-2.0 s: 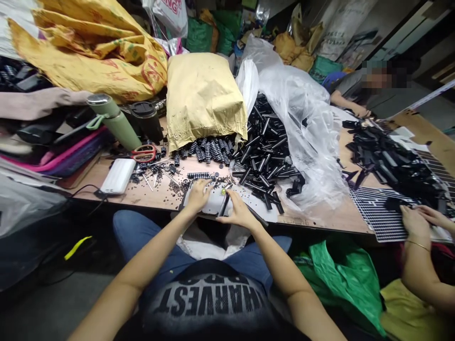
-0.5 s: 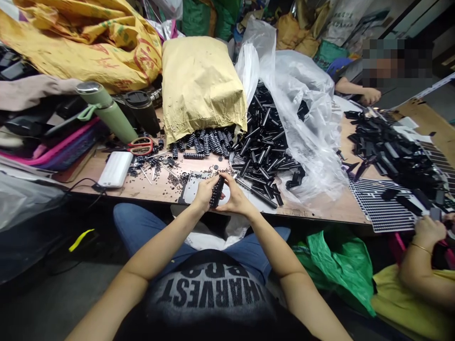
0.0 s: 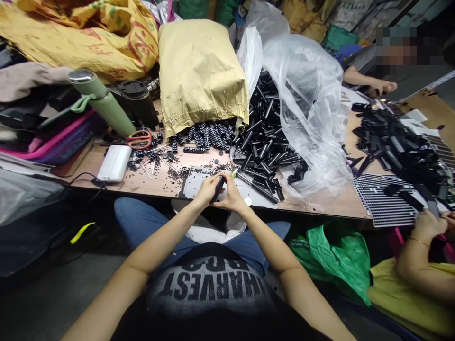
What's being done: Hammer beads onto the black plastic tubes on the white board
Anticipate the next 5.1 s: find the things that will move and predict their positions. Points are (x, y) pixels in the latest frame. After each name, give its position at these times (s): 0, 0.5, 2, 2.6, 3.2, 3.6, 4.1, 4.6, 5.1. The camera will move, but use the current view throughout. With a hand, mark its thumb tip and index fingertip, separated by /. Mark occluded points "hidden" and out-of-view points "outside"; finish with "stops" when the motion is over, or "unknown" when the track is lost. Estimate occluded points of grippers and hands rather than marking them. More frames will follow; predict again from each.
small hammer with yellow-green head: (256, 188) (252, 189) (245, 189) (247, 193) (247, 193) (247, 193) (247, 193) (247, 193) (238, 196)
black bead-studded curved piece: (194, 150) (194, 150) (194, 150) (195, 158) (218, 168) (213, 176) (214, 187) stops
smooth black plastic tube piece: hidden hidden hidden (238, 161) (232, 160) (227, 174) (219, 183) stops
left hand: (223, 179)/(224, 177) (217, 187)/(224, 183) (210, 174)/(212, 169) (201, 160)/(198, 157) (225, 167)/(221, 170) (215, 163)/(219, 159) (221, 167)/(223, 171) (218, 189)/(221, 179) (212, 188)/(220, 182)
right hand: (211, 203)/(220, 173) (250, 185)/(252, 187) (245, 190)/(247, 195) (240, 162)/(239, 160) (227, 156)/(222, 161) (217, 187)/(233, 154) (213, 201)/(217, 165) (216, 198)/(222, 177) (241, 197)/(240, 201)

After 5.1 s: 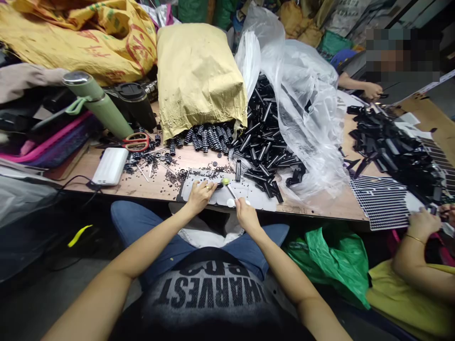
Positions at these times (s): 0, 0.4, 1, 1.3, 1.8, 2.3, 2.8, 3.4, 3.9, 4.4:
small hammer with yellow-green head: (236, 199) (212, 204) (237, 194) (239, 198) stops
black bead-studded curved piece: hidden hidden hidden (206, 146) (215, 170) (209, 186) (201, 187) (209, 182) (208, 179) (205, 191)
smooth black plastic tube piece: (238, 170) (238, 170) (238, 170) (239, 167) (223, 180) (221, 190) (234, 179) (235, 179) (236, 178) (222, 186)
left hand: (210, 191)/(218, 185) (219, 197)/(222, 184) (208, 143)/(201, 134) (210, 152)/(210, 146) (222, 170)/(218, 169) (213, 171)/(218, 168) (207, 173)/(208, 170) (218, 183)/(218, 178) (214, 181)/(214, 173) (209, 175)/(214, 175)
right hand: (239, 200)/(238, 204) (214, 204)/(217, 207) (238, 187)/(240, 186) (237, 175)/(236, 175) (220, 195)/(225, 165) (214, 207)/(224, 169) (223, 192)/(237, 163) (219, 181)/(217, 178) (223, 188)/(220, 178) (218, 200)/(224, 166)

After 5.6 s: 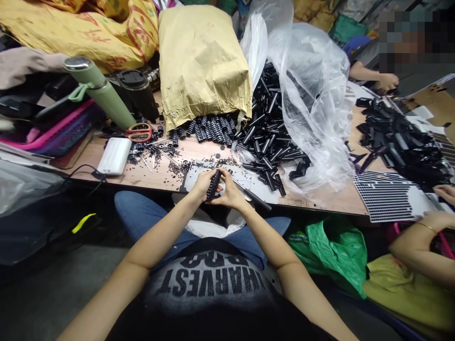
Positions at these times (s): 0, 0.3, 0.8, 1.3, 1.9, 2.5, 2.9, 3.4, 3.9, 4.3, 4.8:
small hammer with yellow-green head: (250, 194) (250, 194) (248, 185) (233, 181) (237, 178) (254, 181) stops
black bead-studded curved piece: (212, 187) (214, 181) (219, 179) (209, 180) hidden hidden hidden hidden hidden hidden hidden
smooth black plastic tube piece: (216, 184) (216, 179) (223, 178) (211, 180) (229, 190) hidden hidden hidden hidden hidden hidden
black bead-studded curved piece: hidden hidden hidden hidden hidden (184, 137) (211, 155) (219, 162) (216, 179) (218, 181) (217, 183)
smooth black plastic tube piece: hidden hidden hidden hidden hidden hidden (236, 157) (230, 168) (234, 184) (224, 179) (222, 180)
left hand: (218, 167)/(220, 174) (217, 181)/(217, 169) (215, 183)/(223, 178) (231, 193)/(226, 175) (224, 187)/(228, 179) (189, 145)/(183, 132) (222, 163)/(218, 154) (231, 167)/(226, 159) (224, 163)/(227, 160) (225, 164)/(227, 165) (225, 164)/(226, 169)
right hand: (210, 201)/(218, 167) (210, 191)/(216, 168) (246, 188)/(246, 190) (234, 188)/(230, 191) (243, 183)/(244, 187) (251, 155)/(252, 153) (243, 151)/(243, 148) (224, 186)/(232, 153) (227, 201)/(236, 170) (216, 200)/(227, 161) (216, 199)/(225, 162)

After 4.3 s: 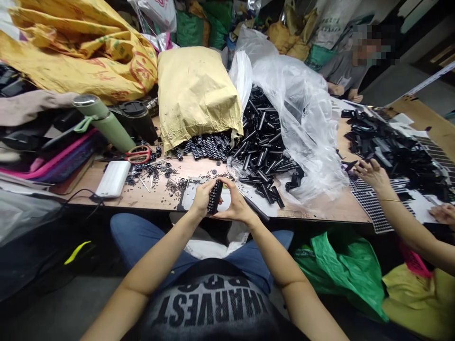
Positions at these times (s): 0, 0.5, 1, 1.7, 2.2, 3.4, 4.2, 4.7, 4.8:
small hammer with yellow-green head: (250, 203) (250, 203) (250, 203) (244, 197) (236, 196) (257, 180) (253, 201) stops
black bead-studded curved piece: hidden hidden hidden hidden hidden hidden (210, 170) (211, 178) (207, 180)
smooth black plastic tube piece: hidden hidden hidden hidden hidden hidden (248, 159) (223, 174) (218, 176)
left hand: (218, 180)/(221, 181) (219, 180)/(220, 184) (217, 182)/(219, 188) (216, 200)/(221, 194) (229, 215)/(222, 193) (215, 148)/(208, 144) (216, 172)/(212, 170) (220, 187)/(214, 188) (218, 186)/(212, 187)
right hand: (212, 217)/(220, 178) (212, 216)/(219, 178) (209, 216)/(217, 182) (247, 201)/(246, 200) (242, 206)/(238, 206) (246, 186)/(247, 182) (252, 161)/(255, 151) (220, 181)/(221, 166) (215, 190)/(219, 163)

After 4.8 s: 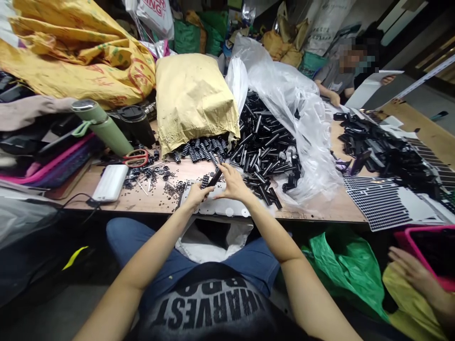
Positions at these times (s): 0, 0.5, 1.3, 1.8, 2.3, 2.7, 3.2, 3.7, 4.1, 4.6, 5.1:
black bead-studded curved piece: (205, 182) (204, 184) (203, 195) (197, 197) (209, 177) (205, 185) (214, 191) (210, 194) (208, 194) (211, 196) (210, 192)
smooth black plastic tube piece: (215, 178) (220, 188) (220, 201) (229, 198) (246, 177) (247, 178) (249, 179) (250, 180) (216, 194) stops
left hand: (216, 187)/(209, 188) (211, 187)/(208, 182) (206, 179)/(212, 179) (202, 183)/(205, 184) (210, 175)/(211, 175) (211, 184)/(212, 182) (220, 191)/(220, 185) (212, 183)/(215, 180) (208, 183)/(209, 180) (213, 182)/(213, 180) (209, 177)/(209, 176)
right hand: (213, 191)/(217, 165) (217, 205)/(220, 174) (214, 218)/(222, 183) (222, 212)/(232, 182) (240, 178)/(247, 167) (224, 176)/(224, 174) (220, 190)/(219, 187) (243, 183)/(256, 166) (215, 208)/(219, 175) (210, 211)/(211, 178) (211, 210)/(217, 176)

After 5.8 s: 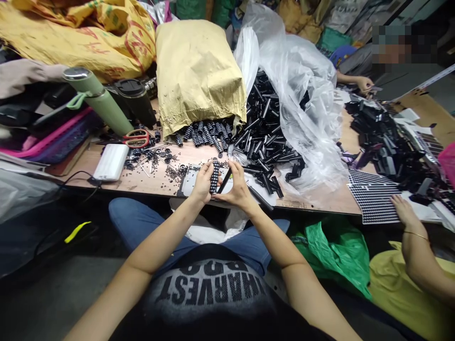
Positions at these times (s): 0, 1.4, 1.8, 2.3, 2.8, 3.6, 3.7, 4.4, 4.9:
small hammer with yellow-green head: (255, 194) (255, 194) (255, 194) (255, 194) (242, 195) (233, 190) (238, 187) (244, 188) (244, 188)
black bead-studded curved piece: (214, 177) (215, 187) (217, 187) (224, 182) (219, 181) (220, 184) (222, 185) hidden hidden
left hand: (216, 162)/(215, 163) (221, 172)/(218, 170) (220, 175)/(221, 172) (218, 187)/(225, 180) (215, 186)/(222, 181) (223, 191)/(226, 181) (222, 193)/(227, 187) (184, 141)/(180, 134) (208, 163)/(209, 159)
right hand: (213, 194)/(229, 159) (214, 200)/(218, 167) (214, 200)/(220, 169) (227, 193)/(232, 176) (245, 197)/(244, 200) (234, 195)/(232, 200) (239, 192)/(238, 196) (247, 170)/(249, 169) (254, 147)/(251, 145)

